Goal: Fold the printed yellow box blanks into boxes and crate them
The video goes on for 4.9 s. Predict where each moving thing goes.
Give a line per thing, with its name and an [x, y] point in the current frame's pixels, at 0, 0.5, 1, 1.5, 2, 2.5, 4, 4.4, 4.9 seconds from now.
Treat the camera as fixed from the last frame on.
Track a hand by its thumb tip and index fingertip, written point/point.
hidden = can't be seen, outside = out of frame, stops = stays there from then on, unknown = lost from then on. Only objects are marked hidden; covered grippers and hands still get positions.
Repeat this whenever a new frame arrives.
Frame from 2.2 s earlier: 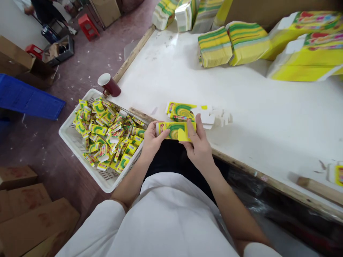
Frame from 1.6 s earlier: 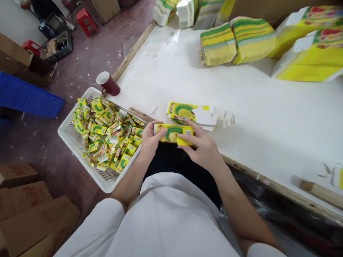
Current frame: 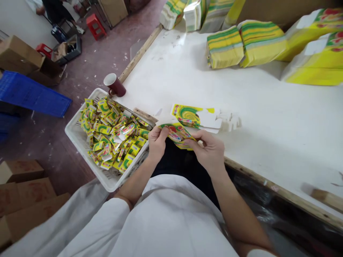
yellow printed box: [178, 135] [184, 136] [187, 143] [182, 133] [180, 135] [179, 134] [179, 133] [179, 134] [181, 136]
left hand: [165, 127]/[170, 124] [187, 151]/[184, 126] [186, 153]/[190, 133] [180, 138]/[165, 124] [175, 131]/[172, 128] [175, 129]/[172, 128] [174, 130]/[170, 129] [175, 133]/[172, 130] [175, 134]/[172, 131]
right hand: [186, 138]/[186, 136] [190, 142]/[204, 118] unknown

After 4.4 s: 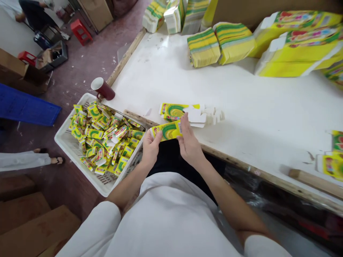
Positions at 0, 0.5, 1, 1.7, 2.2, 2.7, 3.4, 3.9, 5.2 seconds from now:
yellow printed box: [179, 111] [179, 111] [178, 111] [162, 126] [173, 133] [173, 144] [169, 131] [162, 132] hidden
yellow printed box: hidden hidden hidden [180, 111] [180, 111] [180, 111] [180, 111] [180, 111] [169, 130]
left hand: [163, 131]/[162, 128] [164, 131]/[162, 130] [107, 123]/[91, 121] [147, 127]/[159, 124] [173, 146]/[169, 124] [176, 152]/[175, 135] [162, 130]/[155, 124] [149, 128]/[146, 124] [153, 144]/[156, 114]
right hand: [180, 137]/[184, 116] [172, 140]/[174, 119] [182, 121]/[183, 110] [165, 140]/[167, 130] [175, 138]/[176, 128] [174, 139]/[167, 124] [176, 137]/[171, 129] [168, 139]/[176, 116] [184, 131]/[178, 131]

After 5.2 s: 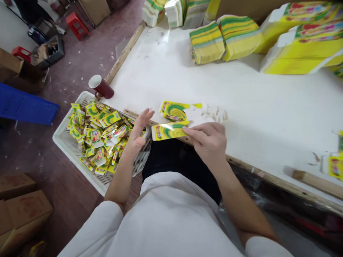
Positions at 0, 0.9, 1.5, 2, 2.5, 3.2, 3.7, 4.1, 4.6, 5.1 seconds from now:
yellow printed box: [170, 131] [173, 142] [171, 132] hidden hidden hidden hidden hidden hidden hidden
yellow printed box: [180, 111] [180, 111] [180, 111] [179, 111] [161, 126] [171, 131] [175, 144] [169, 139] [171, 133] [167, 129]
left hand: [154, 147]/[157, 114] [177, 148]/[167, 123] [165, 130]/[156, 122] [113, 123]/[101, 117] [161, 126]/[161, 116] [149, 143]/[156, 116] [175, 149]/[178, 129] [175, 146]/[166, 123] [162, 130]/[152, 124] [156, 127]/[149, 124]
right hand: [186, 132]/[180, 133] [176, 144]/[168, 130] [179, 141]/[174, 134] [180, 122]/[185, 107] [171, 137]/[178, 124] [185, 132]/[177, 132] [179, 137]/[168, 126] [173, 141]/[167, 124] [179, 139]/[174, 133] [174, 134]/[180, 115]

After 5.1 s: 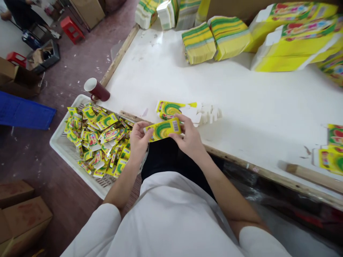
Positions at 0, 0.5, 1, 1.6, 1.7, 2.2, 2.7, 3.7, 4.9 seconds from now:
yellow printed box: [176, 110] [174, 111] [154, 129] [169, 131] [171, 130] [172, 144] [171, 130] [157, 131] hidden
yellow printed box: hidden hidden [174, 111] [174, 111] [174, 111] [174, 111] [174, 111] [174, 111] [161, 129]
left hand: [152, 128]/[146, 125] [133, 126]/[124, 120] [140, 127]/[156, 119] [171, 147]/[166, 123] [172, 145]/[167, 121] [169, 148]/[174, 133] [168, 136]/[156, 125] [150, 130]/[145, 124] [149, 128]/[156, 121]
right hand: [170, 134]/[175, 115] [179, 122]/[182, 109] [159, 146]/[161, 132] [175, 137]/[174, 126] [177, 136]/[185, 113] [174, 134]/[161, 123] [180, 132]/[179, 114] [164, 138]/[170, 119] [169, 137]/[168, 130]

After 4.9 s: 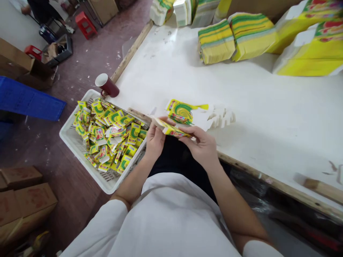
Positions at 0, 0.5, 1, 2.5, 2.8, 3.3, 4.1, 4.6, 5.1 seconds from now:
yellow printed box: [171, 129] [181, 133] [182, 144] [162, 129] [167, 130] hidden hidden hidden hidden
yellow printed box: [185, 114] [185, 114] [185, 114] [185, 114] [185, 114] [186, 112] [174, 134] [184, 135] [177, 138]
left hand: [158, 127]/[165, 121] [179, 148]/[178, 123] [177, 150]/[183, 135] [156, 129]/[151, 122] [158, 130]/[154, 124] [140, 127]/[132, 119] [169, 140]/[169, 123] [182, 150]/[178, 124] [180, 148]/[182, 136]
right hand: [177, 138]/[176, 131] [183, 142]/[182, 132] [183, 143]/[173, 123] [172, 136]/[167, 131] [171, 136]/[174, 120] [189, 124]/[193, 111] [194, 133]/[189, 133] [190, 136]/[187, 120] [175, 146]/[176, 124]

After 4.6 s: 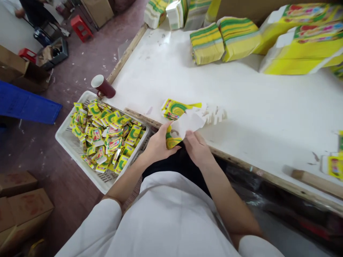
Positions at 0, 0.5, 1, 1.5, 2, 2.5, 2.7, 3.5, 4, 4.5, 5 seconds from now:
yellow printed box: [178, 132] [172, 136] [169, 127] [168, 128] [168, 129] [168, 129] [163, 130] hidden hidden hidden hidden
yellow printed box: [178, 109] [178, 109] [178, 109] [178, 109] [178, 109] [178, 109] [178, 109] [177, 111] [154, 127] [169, 135] [175, 144]
left hand: [178, 148]/[173, 122] [176, 146]/[178, 134] [167, 134]/[160, 124] [162, 128]/[155, 118] [163, 128]/[156, 119] [162, 128]/[158, 122] [159, 129]/[155, 123] [143, 127]/[133, 118] [143, 126]/[159, 119] [177, 151]/[173, 123] [173, 150]/[176, 134]
right hand: [184, 133]/[181, 118] [171, 144]/[171, 122] [175, 134]/[171, 126] [179, 135]/[174, 129] [176, 139]/[172, 132] [173, 137]/[173, 130] [171, 137]/[165, 133] [182, 124]/[186, 110] [162, 140]/[163, 128] [176, 142]/[169, 133] [177, 139]/[174, 121]

